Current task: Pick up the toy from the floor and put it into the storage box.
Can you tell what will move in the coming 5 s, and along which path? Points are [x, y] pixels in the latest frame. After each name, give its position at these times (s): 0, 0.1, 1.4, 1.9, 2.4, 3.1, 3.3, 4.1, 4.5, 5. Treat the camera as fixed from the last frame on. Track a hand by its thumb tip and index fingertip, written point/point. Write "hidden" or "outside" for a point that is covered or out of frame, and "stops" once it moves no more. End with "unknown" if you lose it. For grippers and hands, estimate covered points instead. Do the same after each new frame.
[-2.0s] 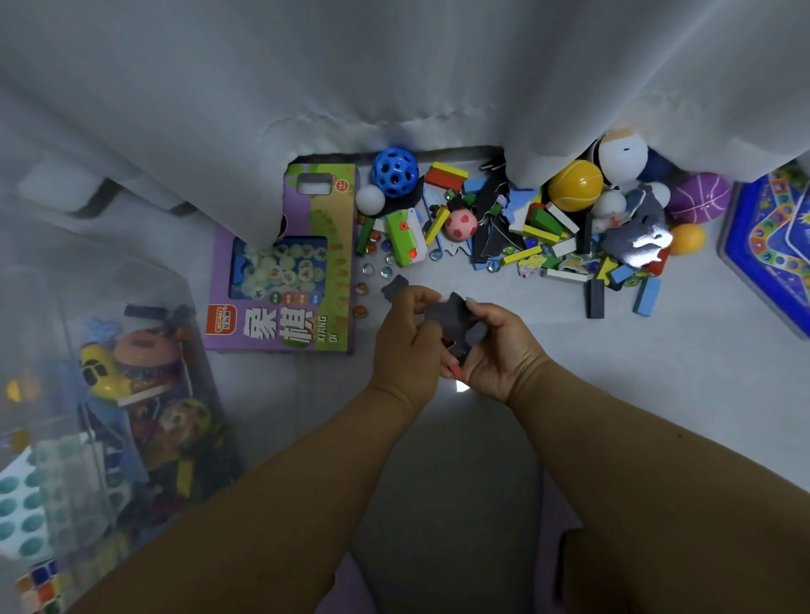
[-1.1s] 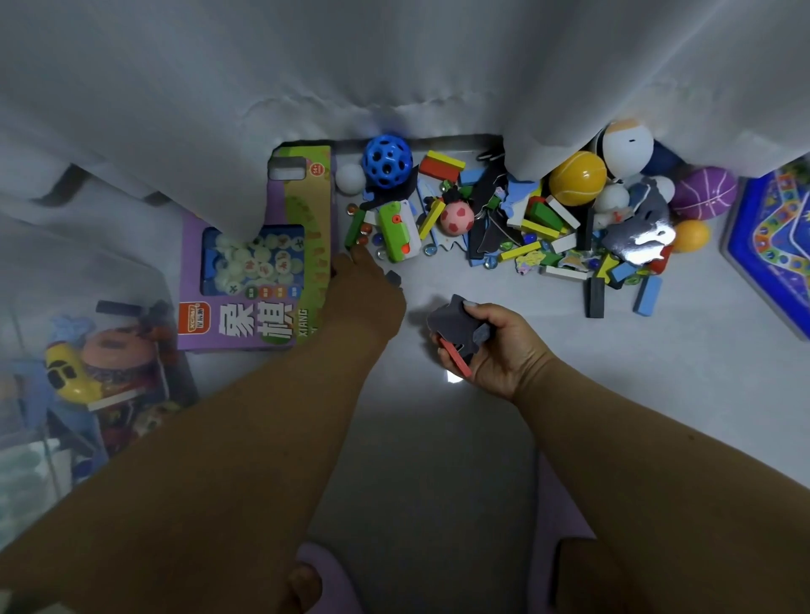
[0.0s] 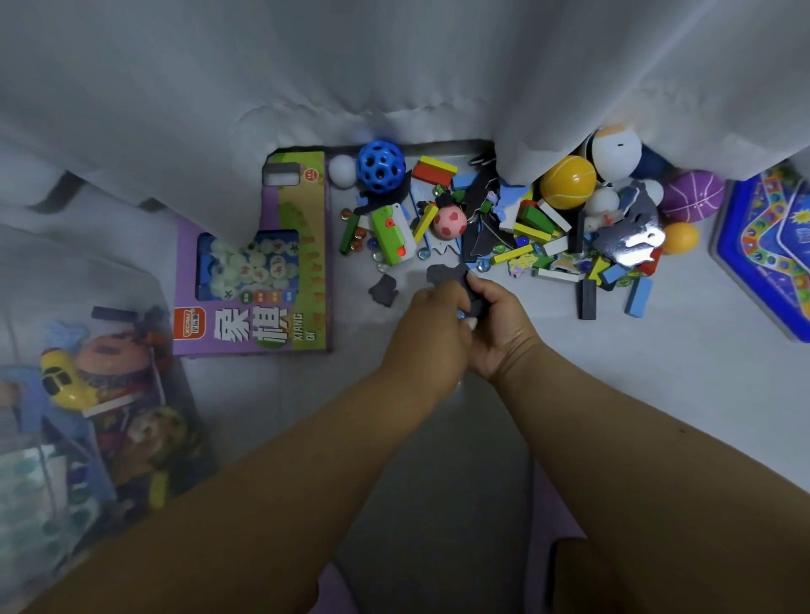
dark puzzle pieces with red block: [458, 286] [458, 287] [472, 301] [474, 303] [345, 294] hidden hidden hidden hidden hidden
green and white toy: [392, 233] [392, 233] [395, 215] [300, 216] [153, 218] [30, 443] stops
small dark puzzle piece: [383, 291] [383, 291] [383, 291] [383, 291] [383, 291] [383, 291] hidden hidden hidden [366, 330]
left hand: [467, 312]/[466, 303] [466, 314]/[474, 300] [409, 227]/[397, 225] [411, 209]/[402, 210] [153, 254]/[157, 235] outside outside [386, 279]/[373, 248] [382, 291]/[370, 262] [364, 337]/[368, 326]
right hand: [460, 277]/[441, 276] [465, 274]/[443, 276] [474, 275]/[447, 287] [475, 276]/[451, 288] [341, 260]/[318, 272] outside [186, 286]/[174, 305] [401, 270]/[392, 235] [404, 262]/[397, 250] [374, 316]/[363, 319]

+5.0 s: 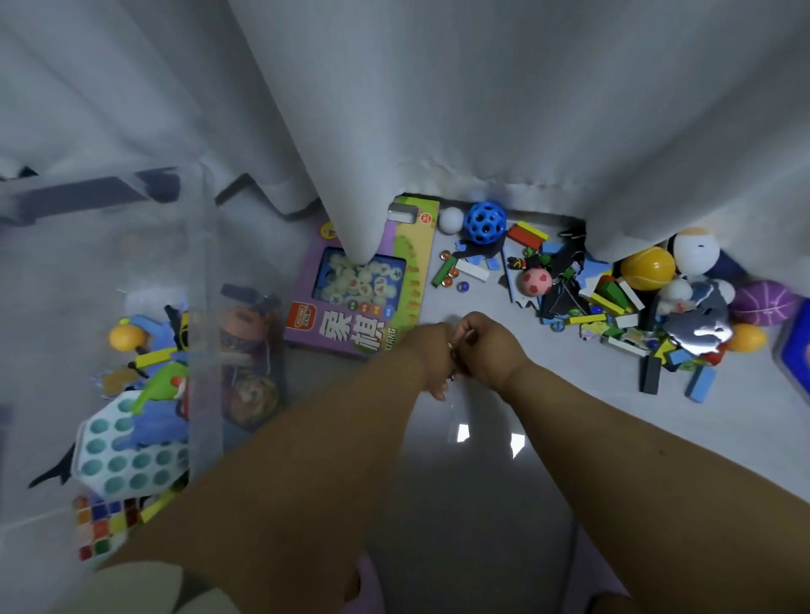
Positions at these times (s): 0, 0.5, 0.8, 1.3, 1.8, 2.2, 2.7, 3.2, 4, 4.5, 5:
small pink soccer ball: [535, 281] [535, 281] [535, 281] [535, 281] [535, 281] [525, 279] [507, 318] [503, 319] [487, 313] hidden hidden
small dark puzzle piece: [453, 354] [106, 353] hidden hidden hidden hidden hidden hidden hidden hidden hidden
left hand: [449, 360]/[451, 353] [99, 355]/[114, 354] outside/[32, 357] [385, 340]/[397, 313] [444, 286]/[440, 261] [483, 290]/[455, 251] [457, 282]/[452, 265] [459, 318]/[461, 299] [477, 315]/[500, 313] [470, 307]/[467, 305] [456, 293]/[457, 274]
right hand: [462, 344]/[457, 344] [121, 328]/[76, 346] [95, 397]/[60, 411] [458, 334]/[447, 338] [550, 306]/[561, 287] [526, 282]/[529, 258] [505, 325]/[507, 298] [499, 328]/[502, 301] [475, 316]/[492, 300] [513, 298]/[510, 287] [506, 278]/[492, 253]

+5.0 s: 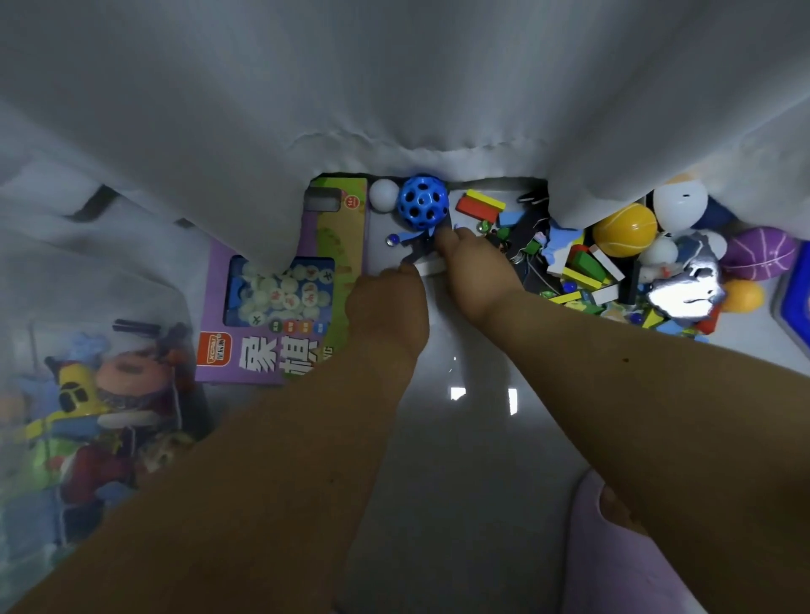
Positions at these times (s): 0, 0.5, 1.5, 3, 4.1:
small pink soccer ball: hidden hidden [339, 313] [425, 331] [409, 339]
green block: hidden hidden [348, 338] [459, 326] [442, 333]
left hand: [401, 292]/[401, 266] [392, 304]/[392, 302] [351, 287]/[350, 289] [436, 290]/[457, 300] [421, 296]/[437, 308]
right hand: [460, 263]/[440, 235] [404, 236]/[399, 220] [514, 418]/[521, 402] [507, 314]/[565, 275] [493, 283]/[523, 264]

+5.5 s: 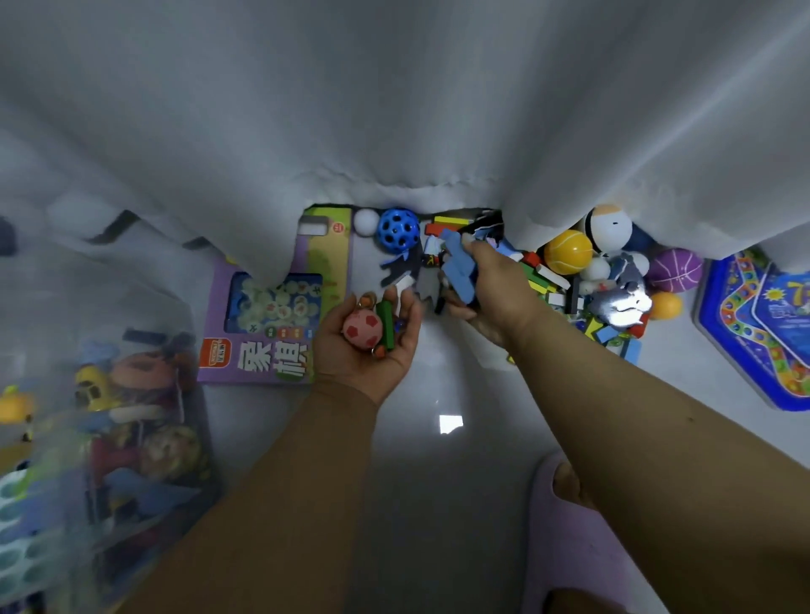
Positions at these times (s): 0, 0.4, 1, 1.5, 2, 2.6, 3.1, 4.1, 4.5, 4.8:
small pink soccer ball: [362, 328] [168, 301] [91, 352] stops
green block: [386, 324] [108, 341] hidden hidden hidden hidden hidden hidden hidden hidden
handful of blue blocks and pieces: [458, 268] [185, 284] hidden hidden hidden hidden hidden hidden hidden hidden
yellow block with small toy pieces: hidden hidden [521, 347] [521, 347] [521, 347] [528, 336] [495, 337] [431, 340] [418, 343] [418, 334]
left hand: [364, 290]/[380, 297] [51, 284]/[96, 290] outside [363, 382]/[370, 402] [427, 461]/[438, 466] [460, 343]/[466, 359] [457, 326]/[472, 337] [424, 306]/[451, 308] [411, 306]/[437, 308] [421, 297]/[448, 292]
right hand: [464, 239]/[452, 263] [193, 239]/[173, 278] outside [473, 474]/[483, 463] [460, 467]/[458, 442] [526, 328]/[549, 309] [502, 350]/[499, 322] [486, 310]/[497, 282] [456, 306]/[461, 291] [406, 318]/[414, 310]

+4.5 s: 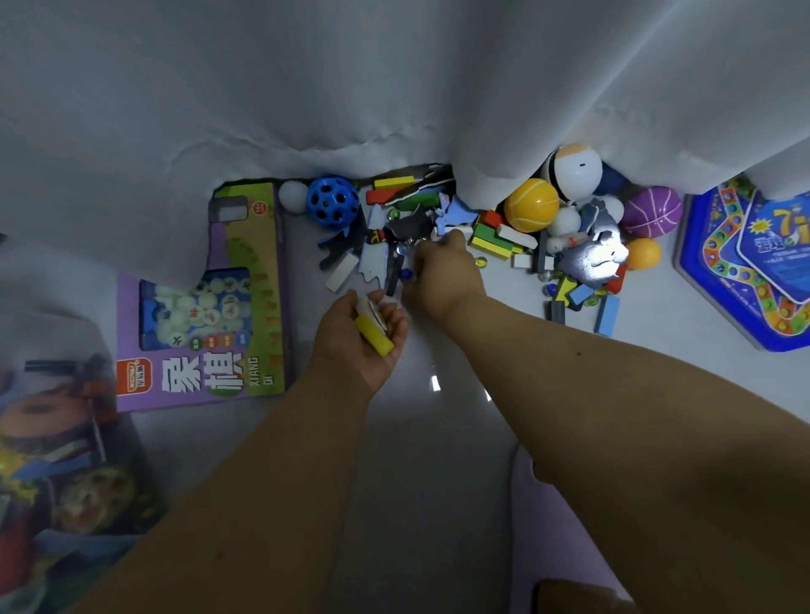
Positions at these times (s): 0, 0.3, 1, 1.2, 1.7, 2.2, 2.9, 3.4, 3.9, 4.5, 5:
yellow block with small toy pieces: [373, 330] [370, 323] [358, 343] [359, 341] [361, 330] [378, 332] [366, 318] [325, 361] [292, 395] [261, 406] outside
black block: [392, 279] [392, 279] [392, 279] [395, 274] [350, 306] [349, 321] [357, 306] [312, 351] [274, 387] [232, 409] outside
left hand: [358, 291]/[388, 290] [366, 280]/[396, 272] [341, 302]/[372, 308] [340, 304]/[370, 308] [340, 287]/[369, 282] [370, 298]/[384, 296] [364, 286]/[378, 281] [323, 329]/[330, 325] [290, 363]/[296, 358] [251, 366]/[264, 367] outside
right hand: [413, 283]/[417, 265] [346, 311]/[356, 299] [398, 295]/[417, 245] [415, 269]/[406, 233] [363, 310]/[351, 294] [484, 270]/[473, 255] [385, 303]/[381, 283] [430, 316]/[452, 288] [403, 280]/[398, 278] [233, 372]/[239, 357] outside

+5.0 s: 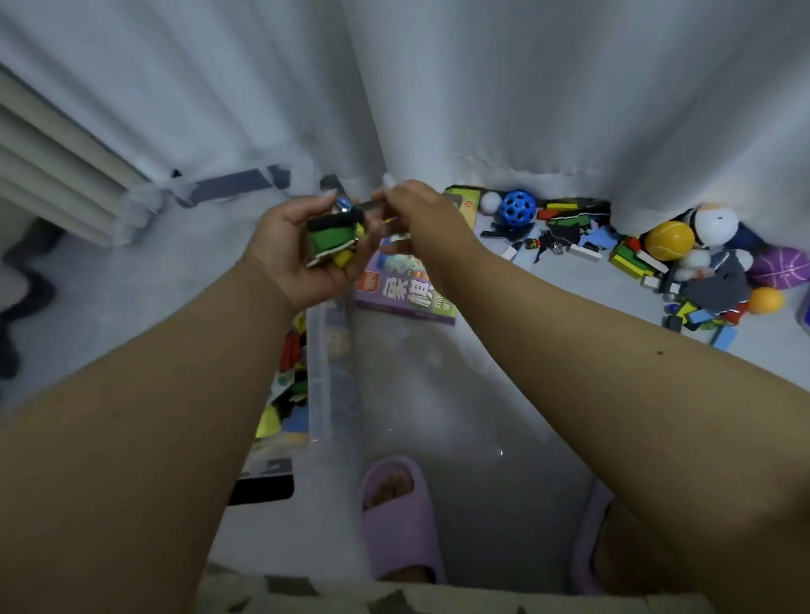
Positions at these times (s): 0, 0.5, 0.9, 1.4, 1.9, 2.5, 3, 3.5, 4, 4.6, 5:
bunch of black and blue puzzle pieces: [564, 233] [564, 233] [564, 233] [564, 233] [558, 233] [548, 242] [541, 261] [535, 249] [492, 267] [478, 265] [480, 267]
left hand: [348, 203]/[367, 207] [213, 233]/[251, 269] [398, 171]/[415, 189] [521, 274]/[494, 252] [546, 262]/[487, 225] [551, 266]/[516, 226] [533, 283]/[507, 239] [536, 223]/[552, 231] [496, 244]/[509, 251] [493, 242]/[493, 255] [488, 246]/[489, 260]
right hand: [382, 188]/[371, 197] [278, 251]/[278, 275] [444, 221]/[426, 244] [572, 271]/[582, 266] [571, 250]/[587, 198] [561, 258]/[568, 222] [553, 268]/[562, 241] [525, 238]/[533, 244] [557, 240]/[567, 228] [499, 292]/[509, 244] [507, 291]/[522, 259]

